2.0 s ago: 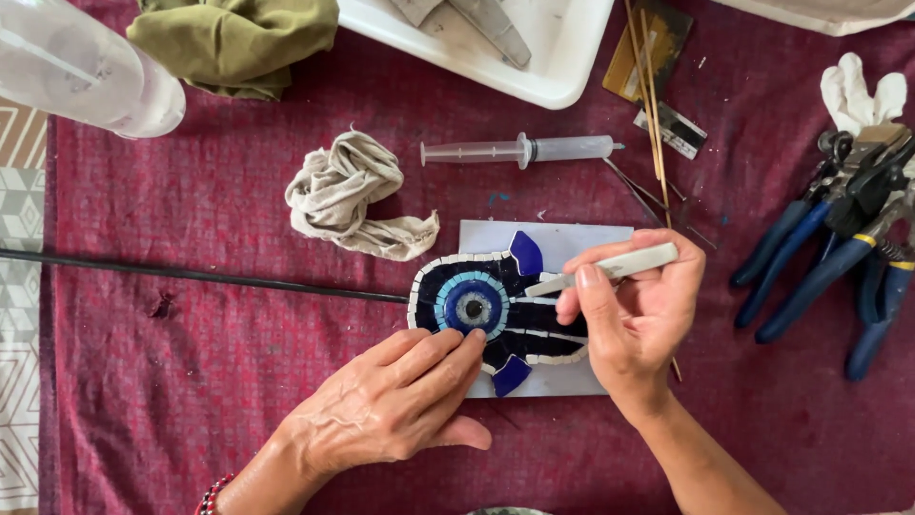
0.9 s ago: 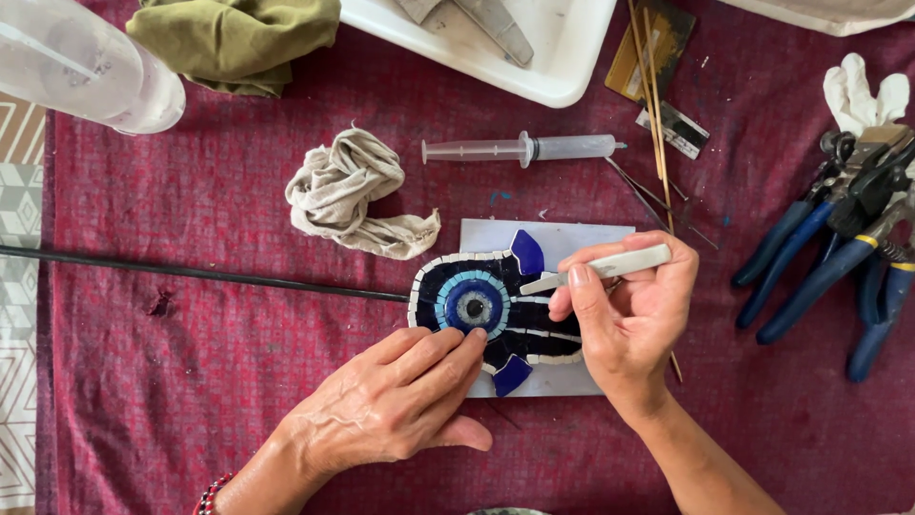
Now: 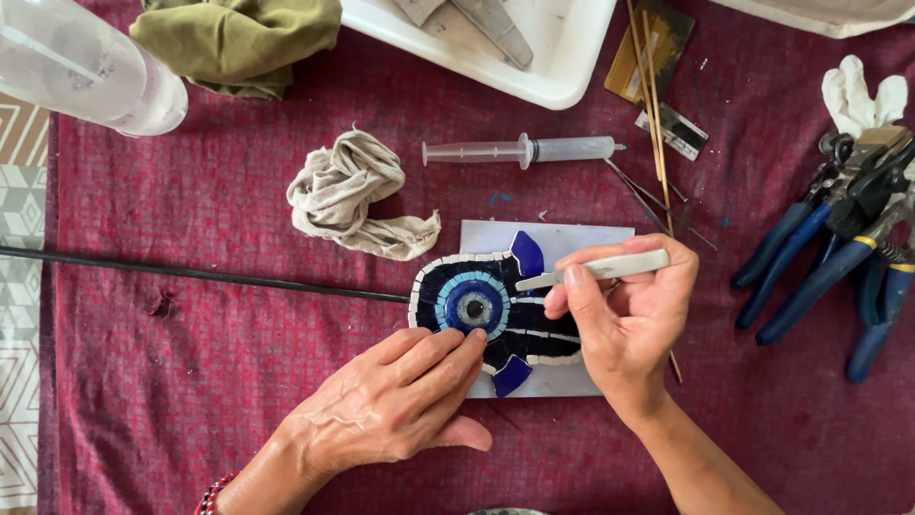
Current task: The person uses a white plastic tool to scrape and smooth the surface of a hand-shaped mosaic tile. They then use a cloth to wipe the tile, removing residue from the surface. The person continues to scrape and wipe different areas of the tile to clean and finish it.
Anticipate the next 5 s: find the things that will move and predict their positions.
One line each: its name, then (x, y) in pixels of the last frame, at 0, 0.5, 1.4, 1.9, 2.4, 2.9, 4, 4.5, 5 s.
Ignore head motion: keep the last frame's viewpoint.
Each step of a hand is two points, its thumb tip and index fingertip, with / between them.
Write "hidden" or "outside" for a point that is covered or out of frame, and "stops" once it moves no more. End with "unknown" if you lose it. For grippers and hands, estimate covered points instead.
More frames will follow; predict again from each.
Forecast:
slim flat scraping tool: (593, 270) (595, 268) (582, 239) (575, 246) (581, 246) (603, 241) (605, 242) (569, 229) hidden
small folded piece of sandpaper: (417, 10) (417, 10) (417, 10) (417, 10) (417, 10) (417, 10) (417, 10) (417, 10) (483, 89)
left hand: (498, 443)/(473, 362) (497, 443)/(472, 362) (498, 446)/(466, 365) (495, 445)/(469, 363) (496, 446)/(468, 364) (498, 444)/(470, 363) (500, 437)/(481, 367) (481, 280)/(498, 263) outside
right hand: (576, 271)/(625, 257) (579, 263)/(629, 259) (564, 236)/(610, 209) (554, 247)/(600, 221) (562, 244)/(610, 227) (591, 236)/(633, 215) (635, 239)/(644, 231) (589, 221)/(585, 199) (480, 112)/(467, 106)

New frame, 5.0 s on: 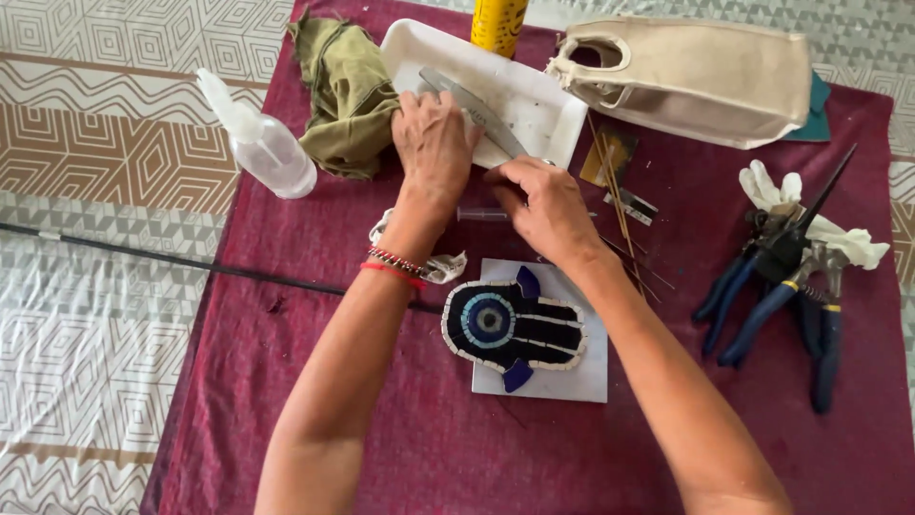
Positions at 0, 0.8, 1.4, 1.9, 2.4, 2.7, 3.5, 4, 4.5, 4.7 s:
hand-shaped mosaic tile on a black rod: (513, 328) (513, 328) (513, 328) (517, 331) (521, 336) (524, 334) (524, 344) (526, 343) (536, 365) (540, 364)
small folded piece of sandpaper: (487, 158) (542, 221) (578, 274) (561, 277) (549, 239) stops
long tapered grey-white filing stone: (482, 116) (482, 116) (482, 116) (482, 116) (482, 116) (443, 115) (488, 234) (446, 254) (463, 241) (517, 188)
left hand: (473, 127)/(446, 114) (530, 277)/(522, 201) (412, 335)/(397, 319) (522, 330)/(487, 273) (500, 321)/(477, 292) (509, 311)/(477, 297) (513, 336)/(499, 275) (519, 331)/(482, 281) (531, 353)/(494, 300) (529, 358)/(521, 309)
right hand: (494, 187)/(486, 182) (507, 251)/(515, 224) (575, 285)/(582, 270) (557, 279)/(563, 274) (553, 221)/(551, 202) (484, 146)/(472, 116) (534, 227)/(528, 233) (518, 247)/(486, 267) (515, 250)/(511, 256) (579, 197)/(560, 192)

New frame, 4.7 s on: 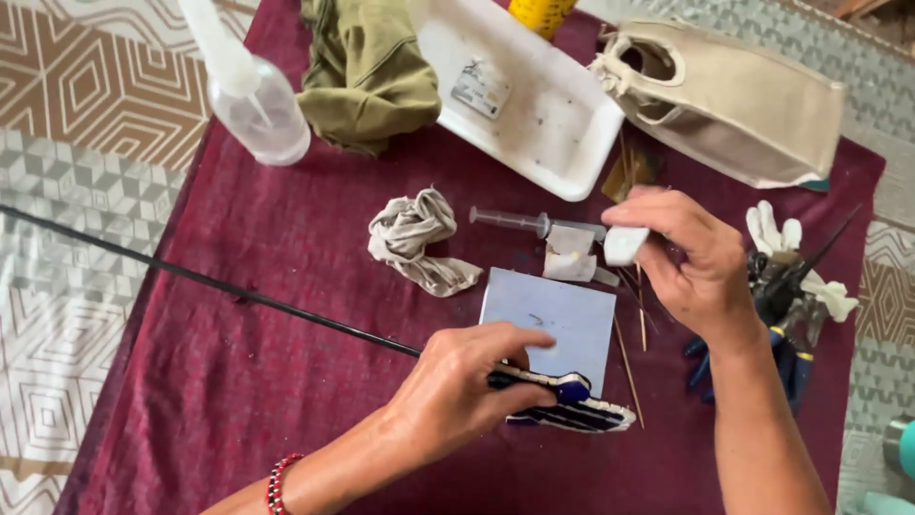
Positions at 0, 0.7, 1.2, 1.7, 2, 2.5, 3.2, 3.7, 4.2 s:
hand-shaped mosaic tile on a black rod: (555, 399) (557, 326) (568, 337) (566, 338) (570, 343) (578, 349) (571, 348) stops
long tapered grey-white filing stone: (626, 240) (623, 353) (573, 320) (575, 349) (578, 350) (569, 315) (568, 336) (674, 331) (605, 328)
left hand: (553, 399)/(549, 343) (568, 328)/(555, 312) (565, 326)/(561, 319) (562, 324)/(557, 314) (561, 331)/(558, 320) (566, 340)/(558, 327) (561, 335)/(552, 327) (565, 345)/(573, 302) (571, 355)/(564, 329)
right hand: (631, 228)/(614, 220) (604, 408)/(618, 393) (573, 376)/(579, 341) (585, 403)/(587, 364) (583, 403)/(589, 369) (564, 377)/(575, 339) (569, 396)/(577, 360) (649, 356)/(709, 317) (635, 318)/(615, 305)

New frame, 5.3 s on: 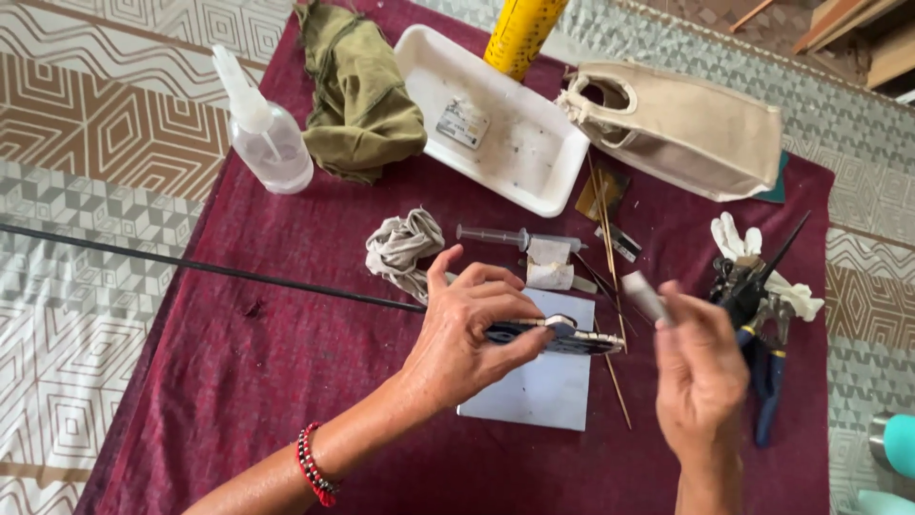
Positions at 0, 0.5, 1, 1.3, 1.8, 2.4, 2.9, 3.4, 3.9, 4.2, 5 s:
long tapered grey-white filing stone: (653, 305) (617, 327) (651, 298) (638, 315) (566, 321) (594, 329) (566, 332) (629, 324) (642, 310) (629, 283) (587, 256)
left hand: (554, 336)/(541, 328) (558, 336)/(552, 329) (558, 354)/(559, 318) (558, 349)/(553, 335) (552, 348)/(545, 329) (553, 345)/(542, 336) (549, 345)/(537, 335) (556, 345)/(548, 335) stops
right hand: (665, 333)/(672, 293) (648, 325)/(642, 331) (653, 326)/(645, 329) (623, 339)/(687, 279) (588, 326)/(582, 307) (620, 326)/(606, 316) (603, 331)/(577, 318) (661, 323)/(638, 312) (671, 300)/(646, 303) (642, 268)/(619, 278) (588, 241)/(574, 251)

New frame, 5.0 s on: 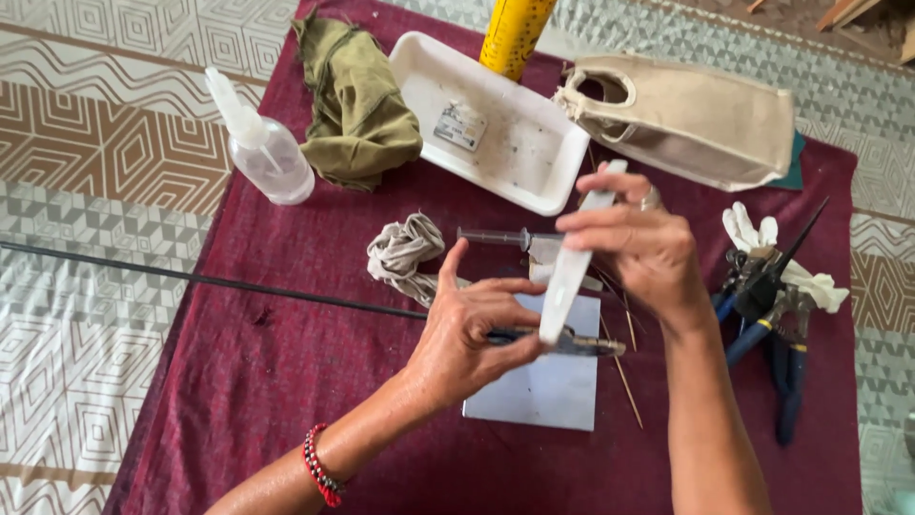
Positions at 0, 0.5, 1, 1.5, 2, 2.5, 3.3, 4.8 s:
long tapered grey-white filing stone: (579, 250) (573, 256) (570, 260) (566, 256) (569, 267) (563, 266) (570, 260) (565, 267)
right hand: (580, 235)/(565, 246) (569, 249)/(559, 258) (573, 243)/(556, 259) (569, 234)/(555, 255) (568, 249)/(556, 262) (565, 246)/(552, 262) (567, 242)/(557, 261) (557, 256)/(555, 272)

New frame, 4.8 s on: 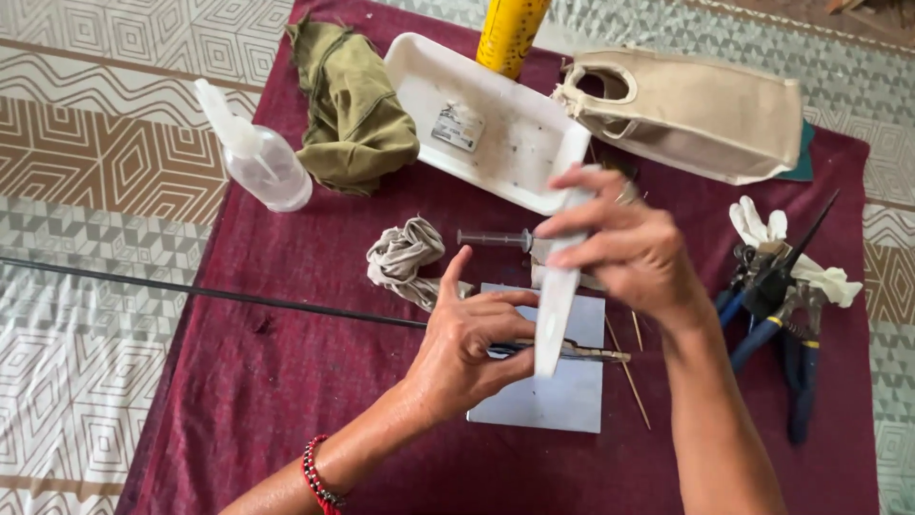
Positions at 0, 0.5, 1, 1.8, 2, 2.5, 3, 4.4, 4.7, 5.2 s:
long tapered grey-white filing stone: (565, 269) (565, 270) (562, 268) (565, 272) (554, 291) (557, 288) (649, 232) (600, 285) (576, 293) (558, 302)
right hand: (557, 258)/(554, 275) (562, 254)/(554, 272) (557, 254)/(555, 275) (563, 253)/(555, 278) (562, 275)/(544, 293) (566, 267)/(550, 290) (646, 203)/(640, 227) (612, 269)/(595, 278) (573, 281)/(562, 295) (542, 280)/(540, 311)

